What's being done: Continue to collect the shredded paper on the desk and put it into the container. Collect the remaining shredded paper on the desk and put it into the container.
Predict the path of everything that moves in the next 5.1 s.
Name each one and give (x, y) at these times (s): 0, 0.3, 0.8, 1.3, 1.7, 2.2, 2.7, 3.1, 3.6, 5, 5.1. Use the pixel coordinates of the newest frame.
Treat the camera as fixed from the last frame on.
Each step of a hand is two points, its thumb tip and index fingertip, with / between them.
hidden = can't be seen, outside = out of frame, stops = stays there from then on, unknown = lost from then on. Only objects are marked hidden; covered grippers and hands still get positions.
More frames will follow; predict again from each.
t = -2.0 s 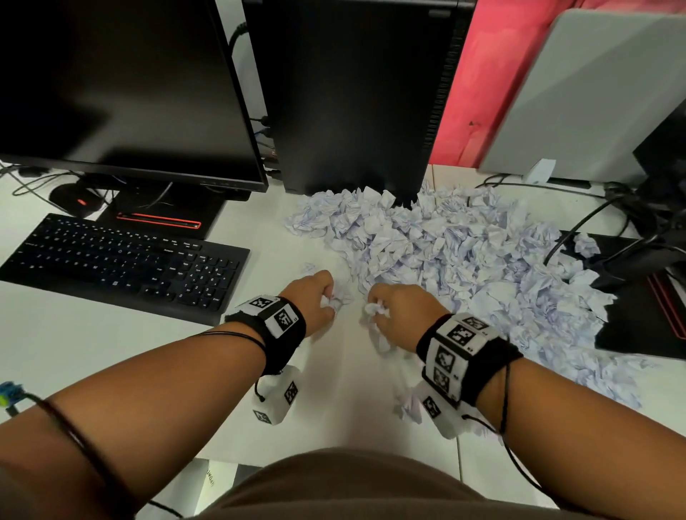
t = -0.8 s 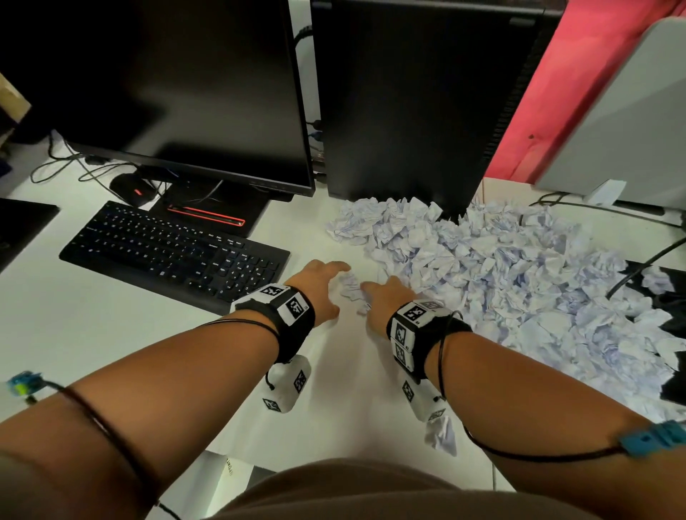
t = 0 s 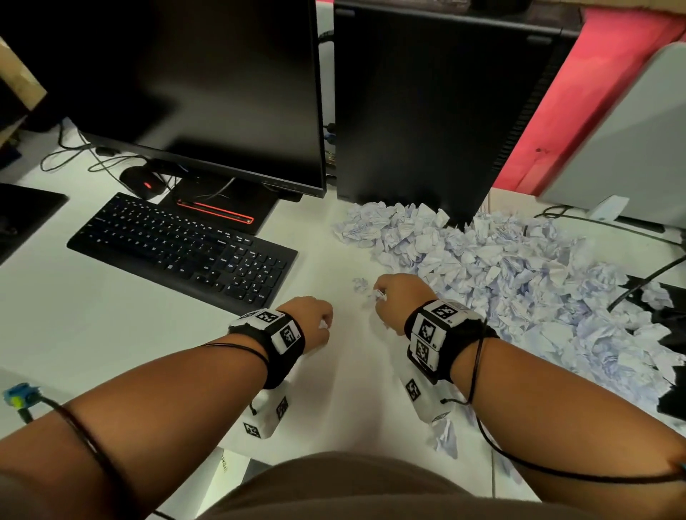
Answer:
handful of crumpled white paper scraps: (324, 323) (289, 327) (245, 335) (96, 423) (63, 493) (60, 503) hidden hidden hidden hidden hidden
handful of crumpled white paper scraps: (377, 294) (359, 293) (340, 303) (132, 417) (58, 481) (67, 478) (71, 478) hidden hidden hidden hidden
handful of crumpled white paper scraps: hidden hidden hidden hidden hidden hidden hidden hidden hidden (448, 348) (464, 336)
left hand: (325, 328)/(328, 326) (291, 331)/(295, 329) (253, 339)/(251, 335) (114, 421)/(112, 425) (48, 480)/(49, 497) (35, 497)/(54, 498) (29, 495)/(47, 485) (64, 404)/(76, 383) (303, 339)/(311, 322) (417, 323)/(403, 323) (413, 325)/(408, 322)
right hand: (384, 297)/(376, 295) (366, 294)/(357, 292) (344, 305)/(344, 298) (135, 414)/(122, 411) (54, 490)/(64, 467) (51, 498)/(77, 461) (64, 474)/(77, 454) (82, 419)/(86, 409) (366, 358)/(362, 334) (448, 348)/(449, 343) (461, 334)/(467, 338)

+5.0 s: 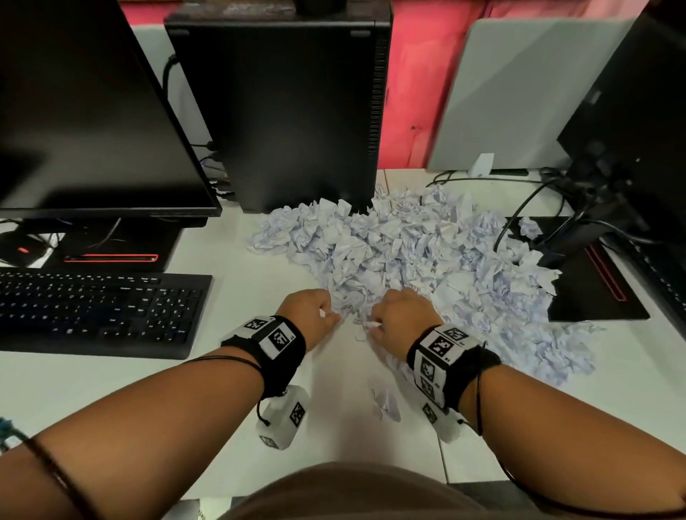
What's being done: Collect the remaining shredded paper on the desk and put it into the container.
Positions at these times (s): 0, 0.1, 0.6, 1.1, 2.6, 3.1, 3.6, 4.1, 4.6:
handful of crumpled white paper scraps: (324, 313) (322, 312) (327, 329) (377, 348) (363, 342) (331, 341) (337, 331) (324, 345) (333, 316)
handful of crumpled white paper scraps: (372, 324) (380, 308) (399, 358) hidden (377, 400) (399, 306) (372, 314) (386, 272) (358, 335)
left hand: (338, 310)/(322, 314) (336, 312)/(328, 311) (338, 340)/(328, 324) (371, 358)/(395, 342) (365, 342)/(388, 320) (341, 346)/(330, 338) (335, 336)/(352, 291) (318, 351)/(326, 343) (336, 315)/(349, 300)
right hand: (370, 324)/(373, 319) (376, 307)/(383, 309) (396, 389)/(402, 355) (394, 337)/(408, 337) (390, 411)/(375, 384) (395, 311)/(395, 315) (373, 314)/(367, 305) (382, 282)/(383, 282) (363, 344)/(361, 335)

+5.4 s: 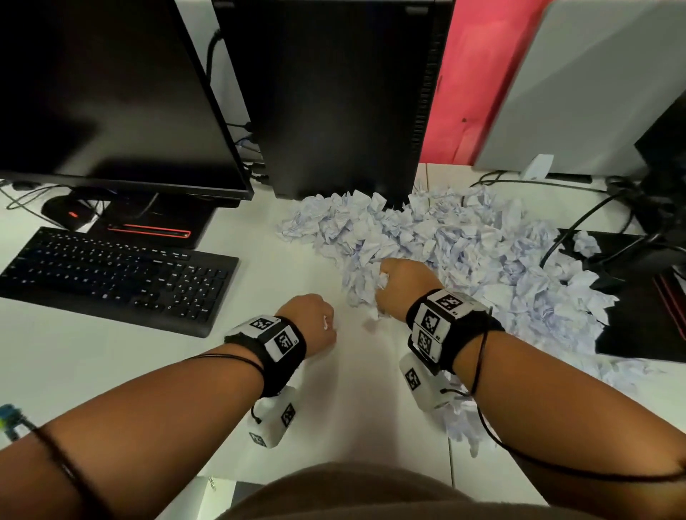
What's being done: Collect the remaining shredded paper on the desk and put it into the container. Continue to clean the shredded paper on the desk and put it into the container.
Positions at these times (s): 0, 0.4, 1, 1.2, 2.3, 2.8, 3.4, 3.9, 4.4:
handful of crumpled white paper scraps: (326, 322) (335, 305) (318, 313) (280, 316) outside outside outside hidden hidden
handful of crumpled white paper scraps: (381, 281) (373, 304) (368, 292) (334, 292) outside outside outside outside hidden
left hand: (334, 326)/(330, 327) (328, 313)/(356, 269) (312, 327)/(333, 308) (279, 329)/(295, 300) outside outside outside outside/(16, 452) (216, 327)/(226, 294)
right hand: (383, 291)/(378, 283) (377, 322)/(375, 299) (368, 294)/(366, 289) (337, 295)/(329, 292) outside outside/(34, 513) outside/(28, 502) (48, 462)/(57, 437) (281, 297)/(295, 275)

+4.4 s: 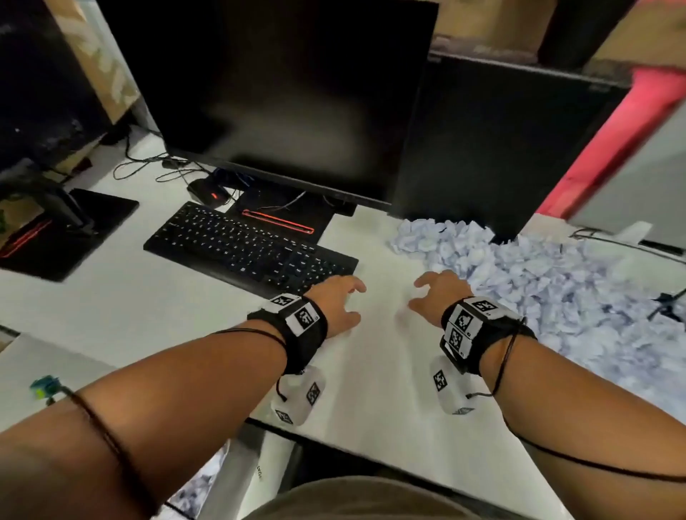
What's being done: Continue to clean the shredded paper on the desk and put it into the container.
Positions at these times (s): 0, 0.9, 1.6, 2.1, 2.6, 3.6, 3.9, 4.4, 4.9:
handful of crumpled white paper scraps: hidden (425, 246) (413, 269) (408, 255) (401, 252) (400, 251) (401, 250) (395, 268) (413, 235)
handful of crumpled white paper scraps: hidden (478, 274) (468, 246) (462, 255) (473, 251) (472, 235) (464, 251) (483, 223) (493, 235)
left hand: (357, 314)/(363, 287) (417, 265)/(427, 236) (415, 275)/(412, 271) (424, 252)/(406, 255) (412, 259)/(401, 247) (394, 244)/(398, 249) (413, 252)/(401, 254) (404, 274)/(391, 266) (409, 242)/(413, 226)
right hand: (407, 300)/(416, 284) (472, 276)/(474, 276) (465, 250)/(462, 226) (457, 249)/(462, 256) (461, 253)/(477, 245) (472, 239)/(461, 237) (453, 260)/(460, 246) (464, 213)/(484, 238) (483, 236)/(491, 233)

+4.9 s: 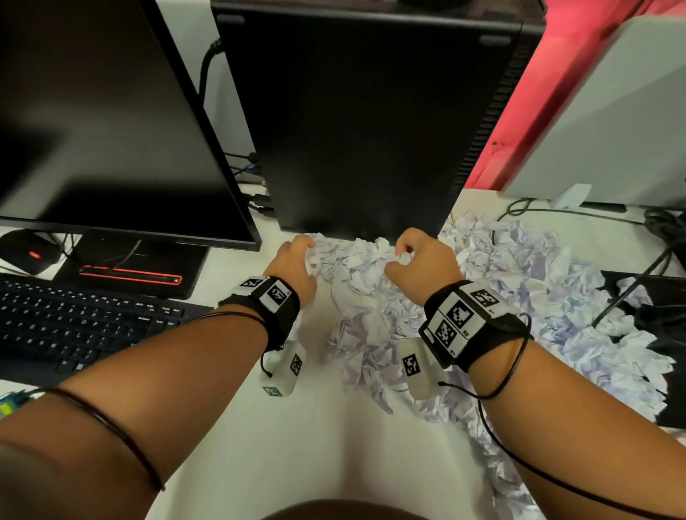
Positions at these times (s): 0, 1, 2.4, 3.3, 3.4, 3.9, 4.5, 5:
handful of crumpled white paper scraps: (313, 261) (322, 324) (273, 381) outside outside outside outside hidden
handful of crumpled white paper scraps: (402, 258) (375, 287) (322, 319) outside outside outside outside outside
left hand: (309, 272)/(311, 248) (315, 330)/(320, 320) (287, 386)/(281, 383) outside outside outside outside outside
right hand: (390, 261)/(399, 256) (365, 293)/(364, 284) (314, 311)/(316, 303) outside outside outside outside outside

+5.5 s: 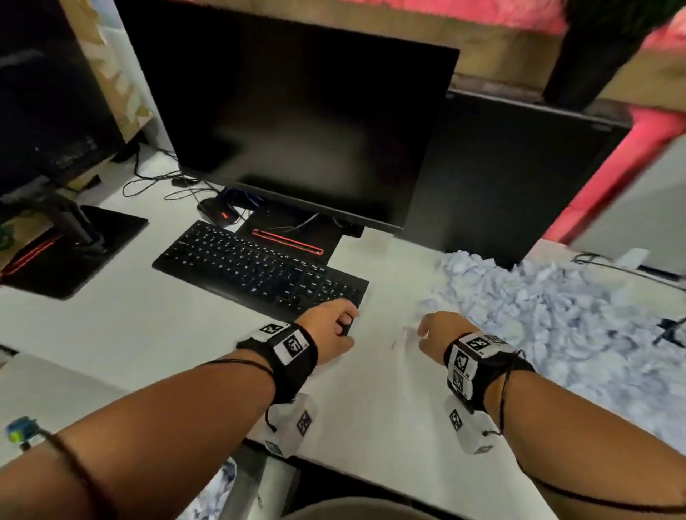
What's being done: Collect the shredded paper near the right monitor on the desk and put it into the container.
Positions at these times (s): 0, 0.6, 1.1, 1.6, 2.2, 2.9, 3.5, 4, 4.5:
handful of crumpled white paper scraps: hidden (411, 341) (420, 323) (435, 313) (441, 310) (464, 323) (453, 324) (447, 349) (443, 348)
handful of crumpled white paper scraps: hidden (445, 360) (499, 316) (470, 367) (511, 313) (502, 327) (485, 344) (525, 322) (491, 372)
left hand: (353, 339)/(357, 316) (413, 352)/(414, 337) (421, 322)/(426, 324) (445, 337)/(434, 314) (440, 308)/(447, 314) (480, 337)/(465, 316) (456, 332)/(463, 322) (448, 356)/(451, 343) (445, 352)/(434, 350)
right hand: (422, 337)/(419, 329) (455, 375)/(453, 373) (506, 328)/(490, 311) (474, 373)/(470, 365) (519, 315)/(499, 292) (501, 330)/(503, 327) (489, 346)/(485, 338) (523, 334)/(524, 330) (499, 379)/(500, 375)

